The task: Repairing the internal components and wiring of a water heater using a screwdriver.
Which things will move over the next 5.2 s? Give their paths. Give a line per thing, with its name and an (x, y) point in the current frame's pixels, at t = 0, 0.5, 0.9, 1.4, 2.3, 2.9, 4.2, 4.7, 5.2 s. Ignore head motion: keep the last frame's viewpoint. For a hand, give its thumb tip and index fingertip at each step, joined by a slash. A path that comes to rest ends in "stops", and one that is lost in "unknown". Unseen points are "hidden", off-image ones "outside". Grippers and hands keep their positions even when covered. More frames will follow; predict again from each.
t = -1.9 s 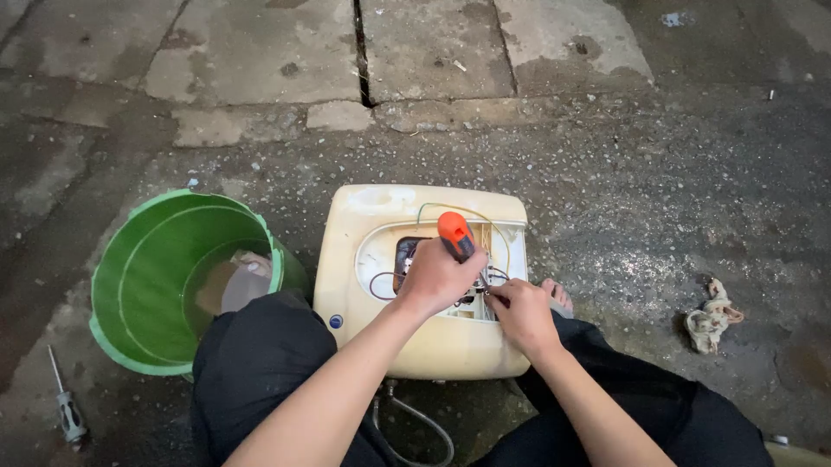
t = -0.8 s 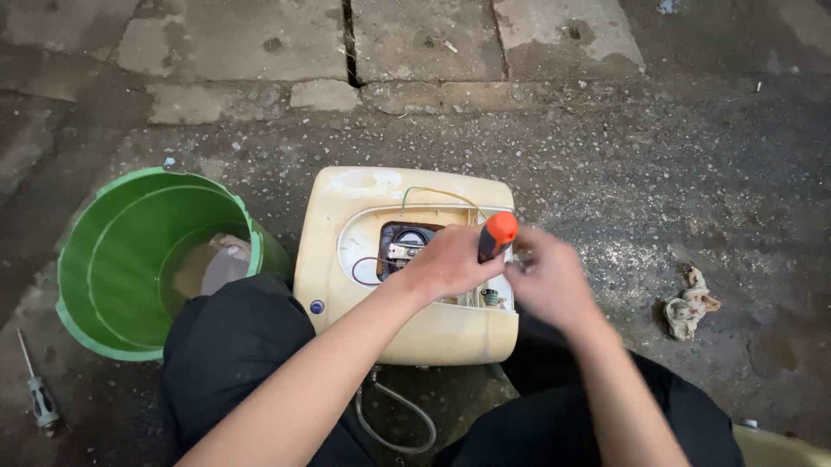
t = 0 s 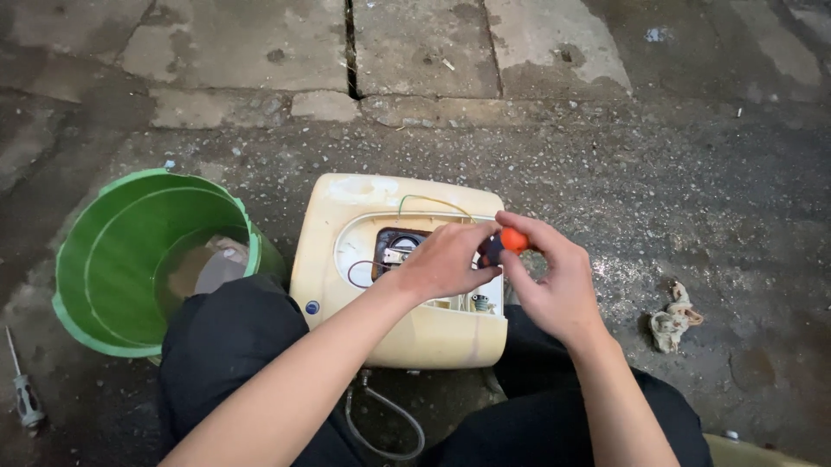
orange and blue screwdriver: (501, 245) (495, 239) (494, 242) (503, 245) (510, 247) (506, 249) (502, 252) (491, 256) (489, 260)
left hand: (493, 269)/(493, 247) (486, 278)/(498, 229) (494, 277)/(490, 242) (513, 276)/(510, 225) (504, 274)/(508, 237) (505, 280)/(503, 250) (502, 277)/(503, 235) (493, 281)/(495, 251) (490, 280)/(477, 264)
right hand: (506, 255)/(500, 216) (495, 251)/(512, 222) (502, 255)/(508, 216) (500, 251)/(509, 220) (496, 255)/(518, 227) (502, 256)/(509, 220) (494, 260)/(517, 235) (486, 269)/(497, 225) (484, 267)/(485, 230)

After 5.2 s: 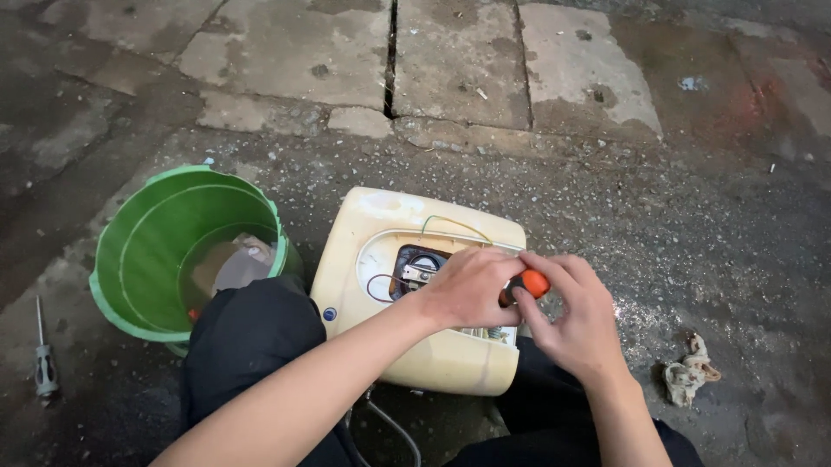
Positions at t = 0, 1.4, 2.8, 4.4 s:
left hand: (521, 306)/(509, 289) (510, 301)/(500, 278) (508, 309)/(514, 272) (510, 306)/(537, 236)

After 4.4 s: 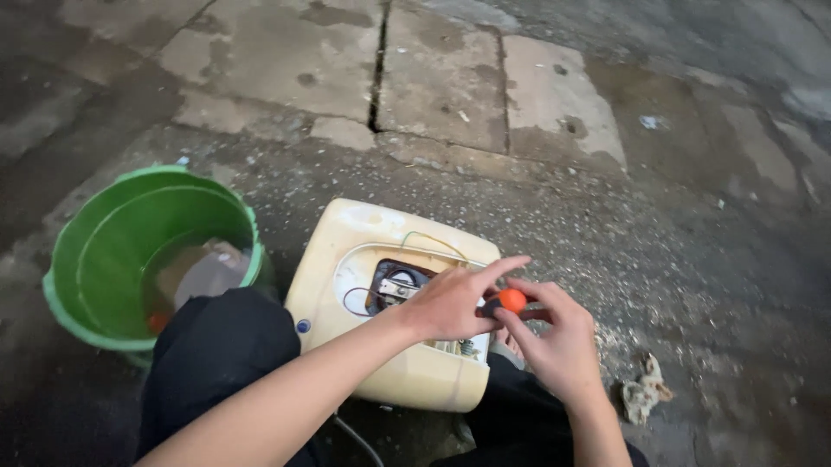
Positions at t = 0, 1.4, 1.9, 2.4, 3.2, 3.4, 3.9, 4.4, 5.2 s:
orange and blue screwdriver: (501, 305) (353, 260) hidden hidden (382, 223) (392, 206) (399, 199) (400, 197) (413, 213)
left hand: (496, 325)/(526, 259) (395, 270)/(404, 258) unknown

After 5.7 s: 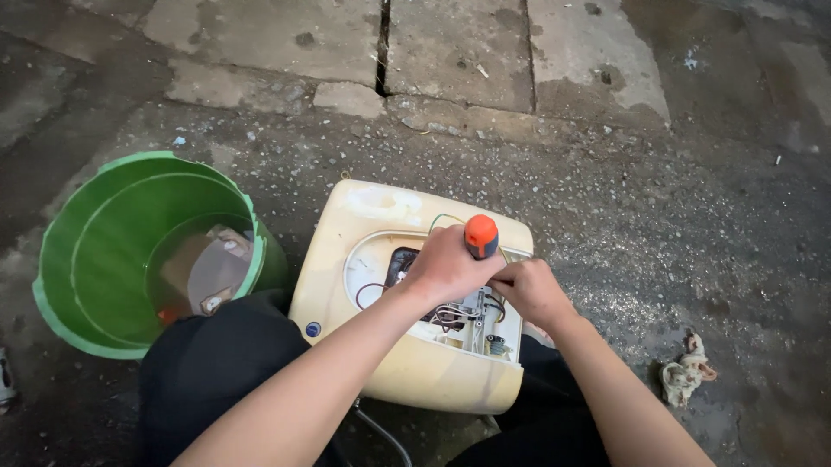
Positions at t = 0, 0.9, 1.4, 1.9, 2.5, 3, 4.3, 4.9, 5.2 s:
orange and blue screwdriver: (482, 244) (506, 239) (524, 248) (539, 251) (552, 248) (534, 233) (535, 237) (543, 246) (544, 241)
left hand: (500, 257)/(477, 268) (524, 249)/(490, 264) (529, 272)/(524, 235) (531, 266)/(523, 260) (541, 272)/(544, 246) (533, 259)/(517, 224) (527, 253)/(517, 246) (537, 265)/(534, 239) (533, 265)/(532, 241)
right hand: (496, 288)/(490, 281) (503, 281)/(501, 283) (529, 273)/(538, 217) (523, 267)/(552, 229) (534, 246)/(575, 236) (543, 243)/(559, 191) (526, 243)/(548, 202) (532, 249)/(571, 232) (553, 255)/(563, 214)

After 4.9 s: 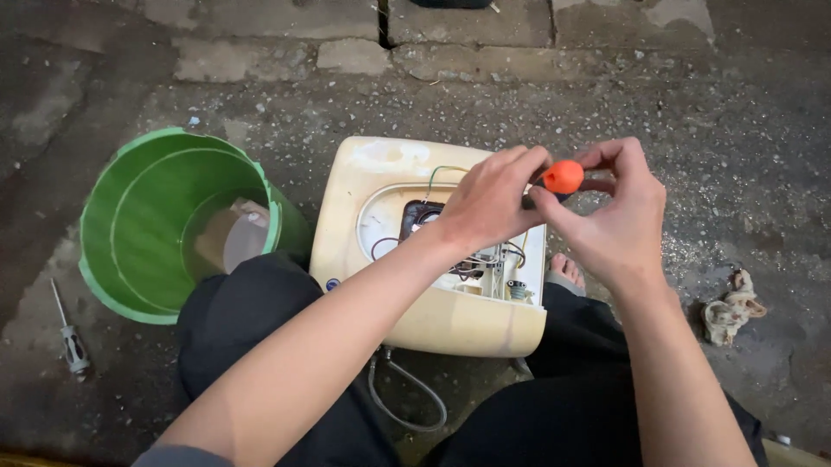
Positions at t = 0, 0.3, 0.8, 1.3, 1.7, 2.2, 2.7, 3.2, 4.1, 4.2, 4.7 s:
left hand: (548, 205)/(543, 178) (544, 207)/(541, 181) (563, 211)/(566, 155) (555, 207)/(548, 178) (550, 215)/(551, 174) (551, 214)/(557, 175) (539, 207)/(546, 171) (546, 207)/(551, 181) (554, 216)/(555, 177) (562, 202)/(548, 182) (549, 207)/(545, 179)
right hand: (540, 189)/(582, 164) (562, 192)/(571, 145) (561, 188)/(591, 148) (542, 193)/(580, 152) (548, 201)/(581, 157) (537, 183)/(583, 161) (548, 192)/(564, 141) (536, 194)/(575, 162) (536, 193)/(585, 173) (548, 196)/(570, 150) (553, 201)/(579, 141)

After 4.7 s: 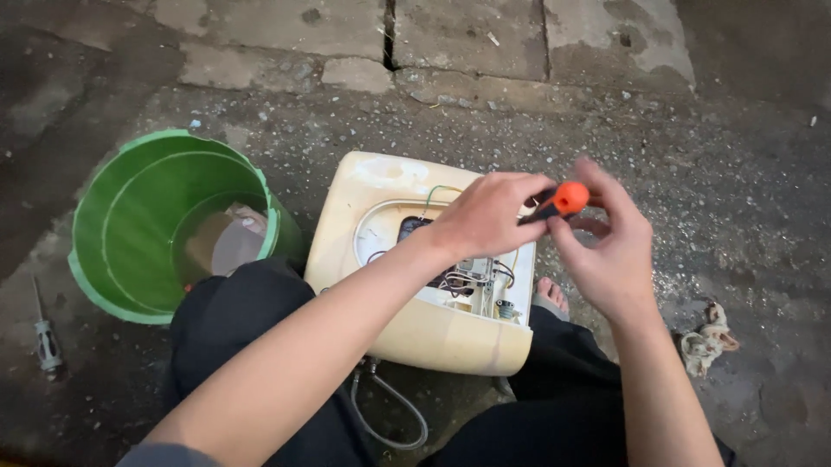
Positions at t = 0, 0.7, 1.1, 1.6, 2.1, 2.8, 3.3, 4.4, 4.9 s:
orange and blue screwdriver: (556, 204) (547, 200) (548, 202) (552, 199) (559, 206) (550, 200) (549, 212) (529, 203) (512, 178)
left hand: (549, 228)/(546, 202) (532, 219)/(536, 199) (532, 219)/(532, 204) (539, 221)/(531, 212) (548, 230)/(546, 182) (540, 228)/(538, 215) (534, 238)/(538, 232) (522, 225)/(510, 223) (520, 208)/(510, 188)
right hand: (553, 222)/(579, 169) (530, 215)/(561, 169) (532, 216)/(557, 166) (540, 208)/(564, 160) (533, 201)/(578, 185) (542, 211)/(565, 170) (531, 211)/(565, 195) (511, 209)/(553, 200) outside

